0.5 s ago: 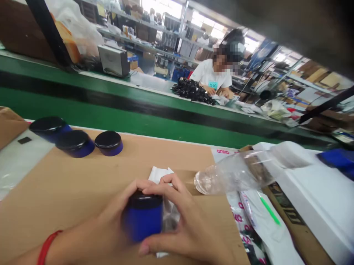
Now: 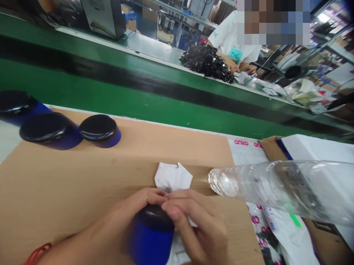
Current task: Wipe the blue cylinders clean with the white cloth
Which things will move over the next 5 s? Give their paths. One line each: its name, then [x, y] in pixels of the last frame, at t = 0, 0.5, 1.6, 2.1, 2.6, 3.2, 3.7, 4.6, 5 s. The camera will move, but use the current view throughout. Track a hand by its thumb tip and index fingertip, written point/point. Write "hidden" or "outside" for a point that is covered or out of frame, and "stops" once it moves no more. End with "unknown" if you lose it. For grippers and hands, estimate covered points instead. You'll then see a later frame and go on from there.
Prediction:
blue cylinder with black cap: [153, 234] [151, 238] [153, 224] [151, 228] [154, 222] [164, 237] [160, 257] outside outside
left hand: [157, 233]/[168, 206] [157, 230]/[168, 209] [154, 232]/[164, 204] [160, 229]/[159, 195] [145, 227]/[154, 189] [146, 228]/[164, 199] [170, 246]/[179, 194] unknown
right hand: [173, 204]/[164, 212] [159, 219]/[158, 216] [150, 259]/[132, 260] outside/[164, 180] [200, 191]/[184, 203] [163, 257]/[182, 178] [166, 228]/[153, 207] [206, 212]/[188, 213] [176, 249]/[157, 230]

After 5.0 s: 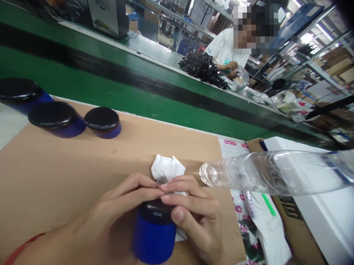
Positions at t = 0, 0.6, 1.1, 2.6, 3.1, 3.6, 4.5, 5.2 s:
blue cylinder with black cap: [155, 231] [156, 228] [157, 225] [149, 205] [153, 215] [152, 207] [155, 195] [157, 196]
right hand: [170, 210]/[154, 201] [207, 196]/[183, 203] [170, 216]/[160, 172] [178, 234]/[183, 180] [251, 230]/[204, 241] [171, 237]/[172, 239] [176, 199]/[171, 168] [168, 210]/[171, 167]

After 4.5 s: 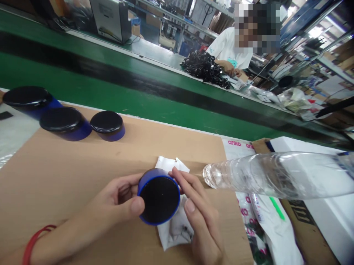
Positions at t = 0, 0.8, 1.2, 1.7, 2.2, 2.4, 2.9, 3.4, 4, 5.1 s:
blue cylinder with black cap: [159, 197] [162, 199] [162, 199] [163, 196] [165, 198] [161, 193] [160, 211] [164, 222] [164, 126] [140, 82]
blue cylinder with black cap: [108, 126] [108, 126] [108, 126] [108, 126] [108, 126] [108, 126] [108, 126] [108, 126] [108, 126] [133, 165]
left hand: [147, 198]/[163, 174] [158, 211]/[168, 174] unknown
right hand: [180, 201]/[174, 170] [172, 212]/[174, 170] [163, 217]/[172, 168] [166, 215]/[173, 164] [168, 218]/[177, 167] [171, 206]/[180, 166] [174, 198]/[157, 173] [186, 183]/[143, 193] [152, 124]/[162, 114] [108, 170]/[135, 142]

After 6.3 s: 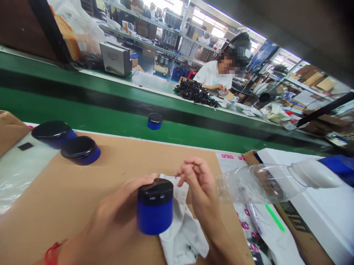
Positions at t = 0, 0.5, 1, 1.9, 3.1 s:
blue cylinder with black cap: [155, 206] [151, 197] [151, 190] [146, 204] [150, 203]
left hand: [143, 204]/[152, 183] [150, 206]/[153, 175] [151, 206]/[154, 173] [147, 207]/[150, 179] [145, 206]/[154, 182]
right hand: [182, 167]/[175, 167] [140, 228]/[157, 174] [163, 208]/[158, 171] [154, 196]/[145, 173] [158, 182]/[146, 174]

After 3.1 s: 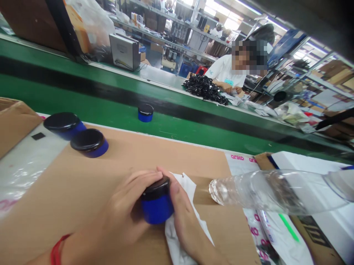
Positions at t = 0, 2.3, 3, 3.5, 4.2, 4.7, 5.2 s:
blue cylinder with black cap: [157, 200] hidden hidden [165, 152] [157, 121] stops
blue cylinder with black cap: [90, 143] [90, 143] [90, 143] [90, 143] [97, 145] [159, 205] [163, 212]
left hand: [151, 202]/[162, 180] [162, 213]/[161, 169] [149, 226]/[159, 170] [149, 182]/[150, 162] [137, 209]/[145, 202] [153, 202]/[158, 177] [160, 211]/[164, 182]
right hand: [166, 180]/[152, 170] [168, 201]/[165, 164] [151, 212]/[166, 187] [160, 148]/[168, 138] [66, 169]/[97, 134] [169, 201]/[146, 175] [175, 195]/[154, 173]

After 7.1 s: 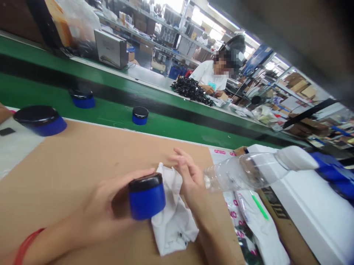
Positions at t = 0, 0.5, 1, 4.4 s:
blue cylinder with black cap: [147, 196] [125, 164] [140, 211] hidden
clear plastic bottle with white cap: [259, 170] [259, 170] [249, 180] [235, 147]
left hand: [146, 211]/[152, 175] [126, 162]/[136, 162] [134, 206]/[156, 178] unknown
right hand: [177, 156]/[172, 160] [245, 212]/[321, 209] [234, 170]/[251, 159] [186, 218]/[181, 213]

